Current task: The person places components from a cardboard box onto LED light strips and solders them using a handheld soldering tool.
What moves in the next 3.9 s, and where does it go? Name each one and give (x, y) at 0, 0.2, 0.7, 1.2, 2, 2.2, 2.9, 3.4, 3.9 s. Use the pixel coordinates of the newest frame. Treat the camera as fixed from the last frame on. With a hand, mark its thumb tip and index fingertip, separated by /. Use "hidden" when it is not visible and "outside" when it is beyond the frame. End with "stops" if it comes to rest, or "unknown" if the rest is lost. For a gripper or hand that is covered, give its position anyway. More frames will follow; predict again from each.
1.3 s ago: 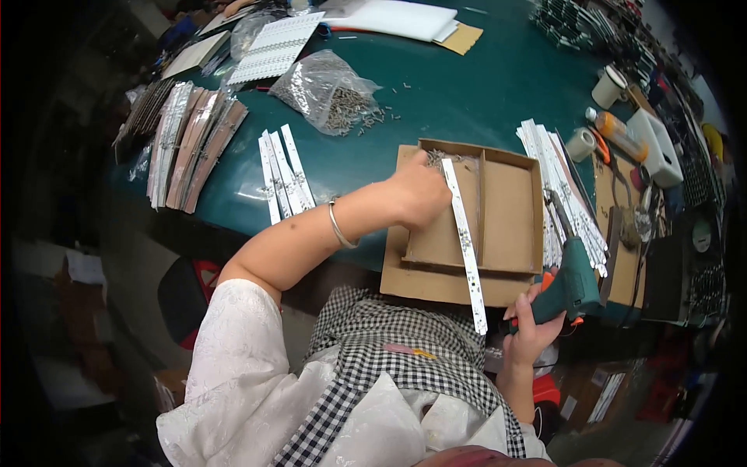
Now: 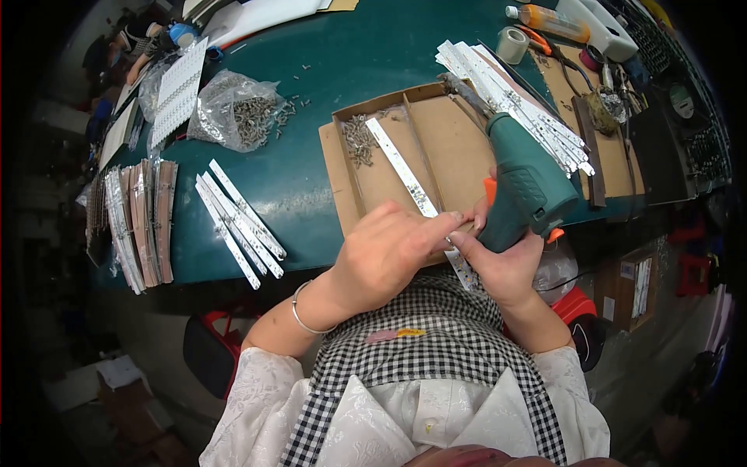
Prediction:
green soldering gun: (521, 175) (536, 184) (509, 178) (488, 174) (482, 176) (481, 177) (516, 181) (525, 218) (530, 217)
small electronic component: hidden (448, 237) (442, 232) (410, 190) stops
left hand: (437, 239)/(451, 211) (442, 241)/(442, 195) (434, 245)/(438, 234) (400, 194)/(402, 188) (398, 195)/(404, 191) (395, 194)/(403, 192) (399, 196)/(401, 194) stops
right hand: (452, 237)/(489, 173) (453, 242)/(488, 175) (450, 237)/(476, 181) (455, 230)/(463, 203) (452, 229)/(459, 201) (452, 228)/(461, 205) (482, 236)/(493, 190) (513, 274)/(512, 236) (514, 273)/(516, 235)

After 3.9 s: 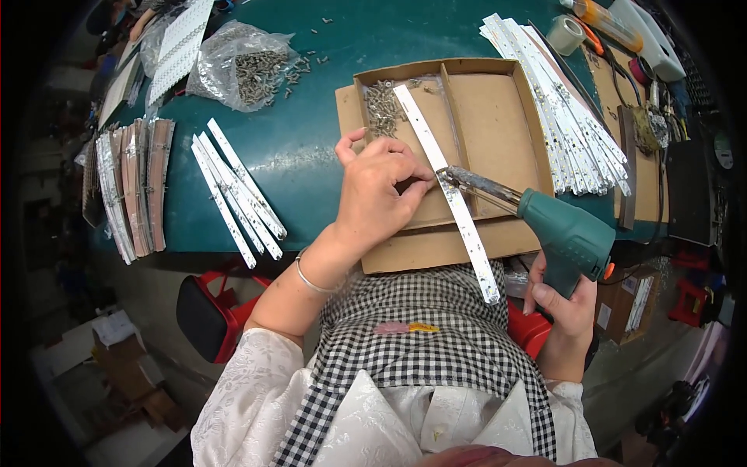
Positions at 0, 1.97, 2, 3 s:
green soldering gun: (563, 231) (604, 143) (595, 134) (572, 119)
white LED strip: (451, 193) (451, 195) (452, 196) (218, 205)
left hand: (426, 181)/(426, 182) (468, 279)/(491, 262) (467, 283)/(489, 266) (240, 238)/(251, 232)
right hand: (536, 290)/(544, 247) (571, 178)/(601, 159) (568, 171)/(601, 147) (571, 146)/(593, 116)

